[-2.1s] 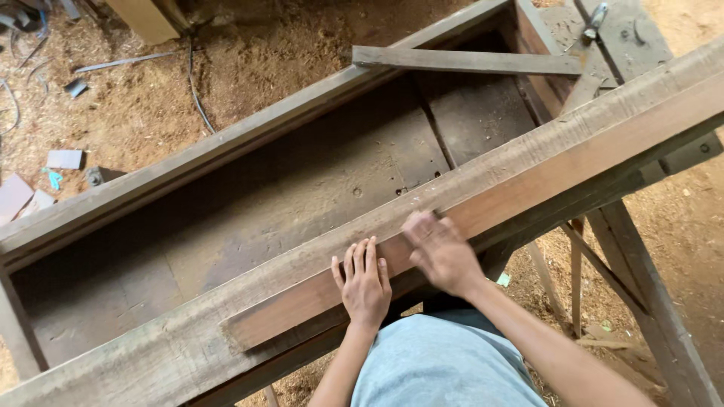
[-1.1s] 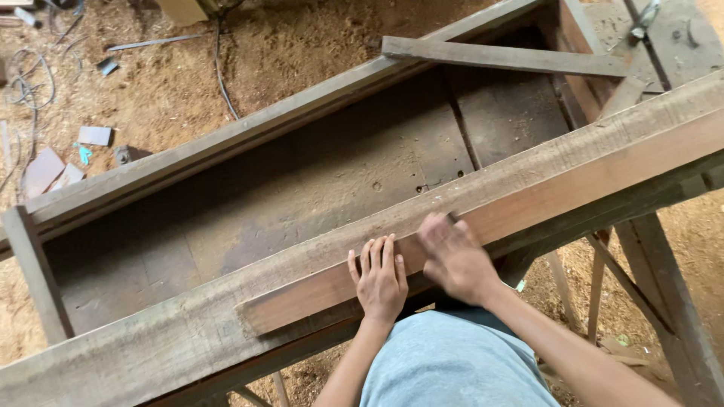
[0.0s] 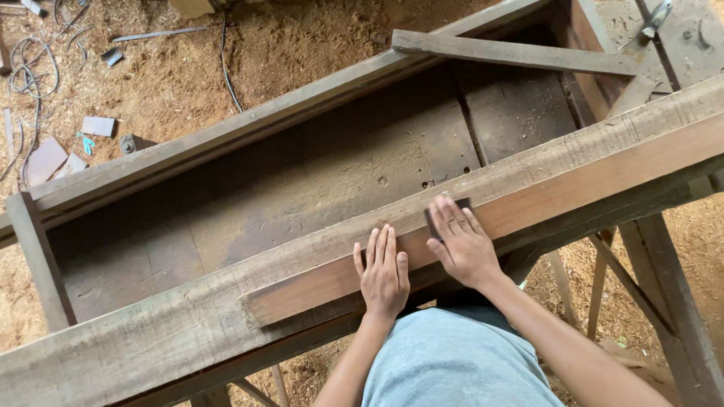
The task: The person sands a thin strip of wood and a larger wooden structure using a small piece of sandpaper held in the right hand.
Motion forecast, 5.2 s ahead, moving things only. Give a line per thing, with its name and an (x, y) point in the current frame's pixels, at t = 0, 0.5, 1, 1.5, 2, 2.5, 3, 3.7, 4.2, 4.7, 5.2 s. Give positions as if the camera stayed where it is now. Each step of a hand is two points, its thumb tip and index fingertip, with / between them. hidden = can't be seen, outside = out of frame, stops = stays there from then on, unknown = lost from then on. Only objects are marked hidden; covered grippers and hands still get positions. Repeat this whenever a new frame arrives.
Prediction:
long reddish wooden strip with slots: (523, 207) (526, 208) (526, 206) (526, 201) (527, 205) (518, 209) (524, 213) (536, 193) (506, 192) (495, 224) (472, 227)
small dark piece of sandpaper: (449, 218) (418, 252) (466, 223) (492, 203) (522, 200) (542, 199) (621, 166) (634, 159) (600, 149) (586, 178) (589, 181)
left hand: (401, 252)/(390, 227) (406, 253)/(394, 228) (412, 246)/(397, 222) (448, 233)/(430, 205) (468, 227)/(451, 199) (507, 216)/(492, 186) (574, 219)/(550, 179) (571, 219)/(545, 171) (547, 198)/(543, 165) (511, 230)/(519, 203) (550, 222)/(548, 178)
right hand: (423, 249)/(428, 210) (412, 281)/(403, 238) (448, 255)/(451, 211) (474, 244)/(478, 204) (500, 232)/(503, 188) (527, 232)/(525, 191) (601, 206)/(608, 158) (617, 201)/(620, 151) (602, 174)/(590, 142) (582, 207)/(572, 180) (579, 218)/(576, 173)

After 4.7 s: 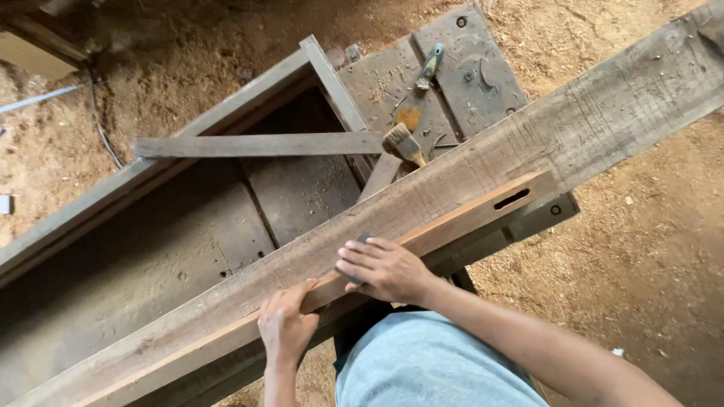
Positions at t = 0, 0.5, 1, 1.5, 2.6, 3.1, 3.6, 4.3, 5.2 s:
long reddish wooden strip with slots: (283, 310) (251, 322) (226, 338) (210, 353) (199, 341) (202, 354) (207, 352) (210, 342) (203, 335)
small dark piece of sandpaper: (358, 257) (353, 265) (355, 269) (399, 251) (404, 232) (409, 253) (408, 232) (429, 218) (430, 214)
left hand: (306, 310)/(311, 281) (346, 296)/(333, 253) (328, 294)/(326, 273) (372, 281)/(365, 250) (371, 267)/(352, 248) (374, 280)/(363, 258) (373, 283)/(365, 260) (371, 282)/(361, 257) (367, 274)/(356, 250)
right hand: (350, 291)/(341, 262) (345, 305)/(337, 259) (340, 298)/(334, 267) (376, 270)/(387, 220) (382, 254)/(385, 214) (405, 284)/(398, 241) (396, 253)/(392, 214) (402, 222)/(406, 202) (405, 238)/(410, 201)

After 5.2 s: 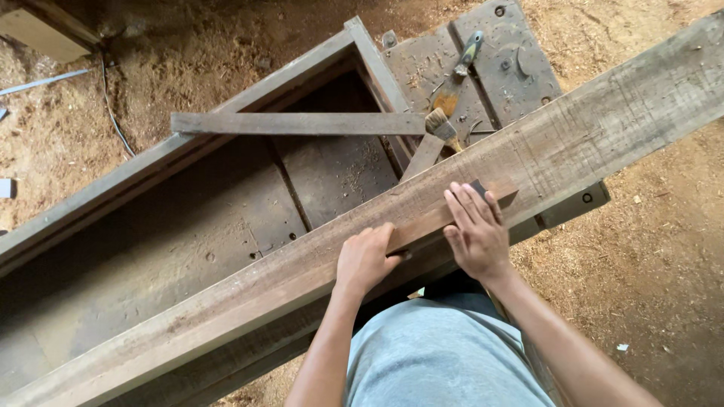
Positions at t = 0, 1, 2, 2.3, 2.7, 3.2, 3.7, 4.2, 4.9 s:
long reddish wooden strip with slots: (238, 314) (240, 319) (247, 326) (248, 329) (250, 330) (244, 328) (242, 336) (236, 335) (236, 324)
small dark piece of sandpaper: (472, 197) (425, 213) (448, 221) (480, 211) (446, 226) (467, 208) (459, 211) (425, 230) (392, 240)
left hand: (401, 258)/(390, 234) (398, 254)/(386, 232) (403, 267)/(395, 241) (402, 271)/(398, 246) (400, 271)/(396, 245) (401, 264)/(396, 240) (399, 263)/(397, 240) (377, 292)/(352, 250) (369, 274)/(359, 250)
right hand: (448, 219)/(450, 185) (415, 246)/(419, 201) (440, 243)/(442, 205) (453, 238)/(463, 200) (439, 255)/(445, 208) (439, 239)/(441, 206) (438, 238)/(447, 199) (419, 264)/(417, 218) (382, 273)/(381, 231)

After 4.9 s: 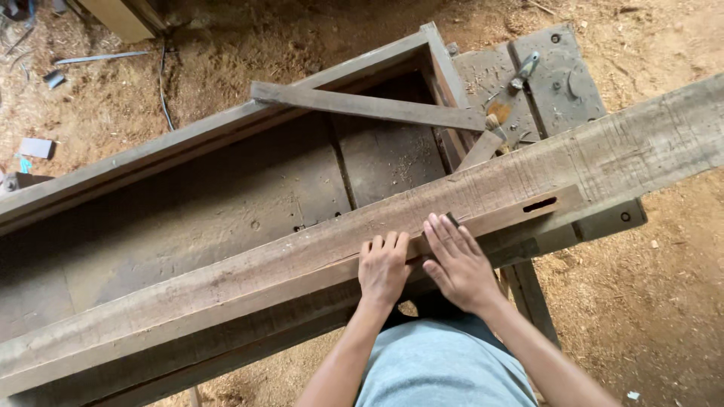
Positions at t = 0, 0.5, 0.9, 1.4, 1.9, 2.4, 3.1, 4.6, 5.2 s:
long reddish wooden strip with slots: (277, 292) (307, 276) (306, 274) (306, 273) (318, 272) (317, 269) (315, 269) (326, 285) (341, 278)
small dark piece of sandpaper: (442, 228) (485, 204) (458, 204) (441, 214) (516, 196) (493, 203) (510, 194) (548, 196) (557, 195)
left hand: (411, 262)/(406, 237) (437, 246)/(424, 226) (429, 239)/(417, 222) (418, 239)/(403, 224) (427, 249)/(403, 227) (448, 240)/(444, 216) (460, 239)/(443, 210) (464, 257)/(460, 227) (491, 252)/(471, 224)
right hand: (429, 258)/(431, 218) (456, 227)/(472, 189) (445, 234)/(458, 190) (431, 252)/(434, 210) (482, 225)/(501, 189) (485, 231)/(492, 193) (499, 222)/(508, 183) (537, 216)/(555, 174) (548, 214)/(549, 181)

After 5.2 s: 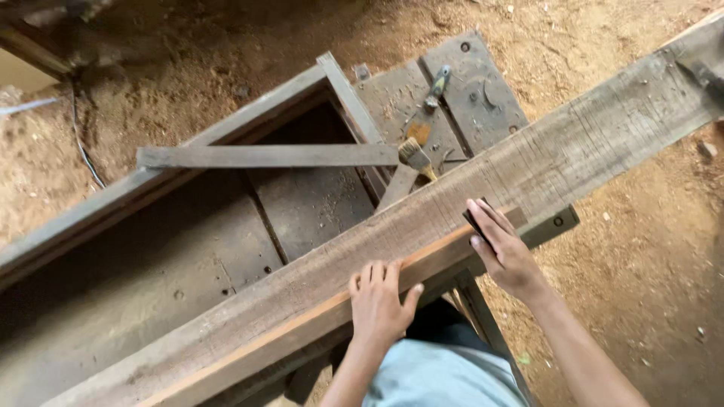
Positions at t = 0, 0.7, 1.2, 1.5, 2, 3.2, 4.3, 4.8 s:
small dark piece of sandpaper: (480, 219) (485, 219) (473, 226) (472, 225) (465, 225) (448, 234) (483, 207) (443, 236)
left hand: (423, 288)/(400, 260) (431, 253)/(416, 247) (426, 254)/(413, 252) (424, 254)/(414, 257) (429, 260)/(416, 251) (420, 254)/(407, 262) stops
right hand: (474, 239)/(470, 205) (479, 241)/(485, 230) (461, 242)/(461, 243) (457, 239)/(459, 240) (450, 242)/(451, 243) (447, 244)/(447, 241) (462, 226)/(463, 227) (446, 246)/(447, 238)

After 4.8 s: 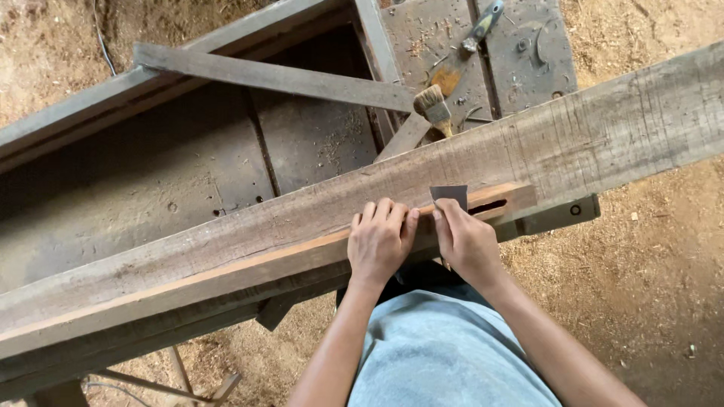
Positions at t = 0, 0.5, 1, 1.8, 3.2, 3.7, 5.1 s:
small dark piece of sandpaper: (449, 198) (495, 177) (463, 189) (485, 180) (466, 188) (479, 188) (485, 184)
right hand: (450, 209)/(453, 200) (467, 193)/(468, 191) (459, 205)/(461, 203) (465, 195)/(465, 195) (457, 208)/(466, 218) (460, 208)/(468, 212) (472, 201)/(466, 202)

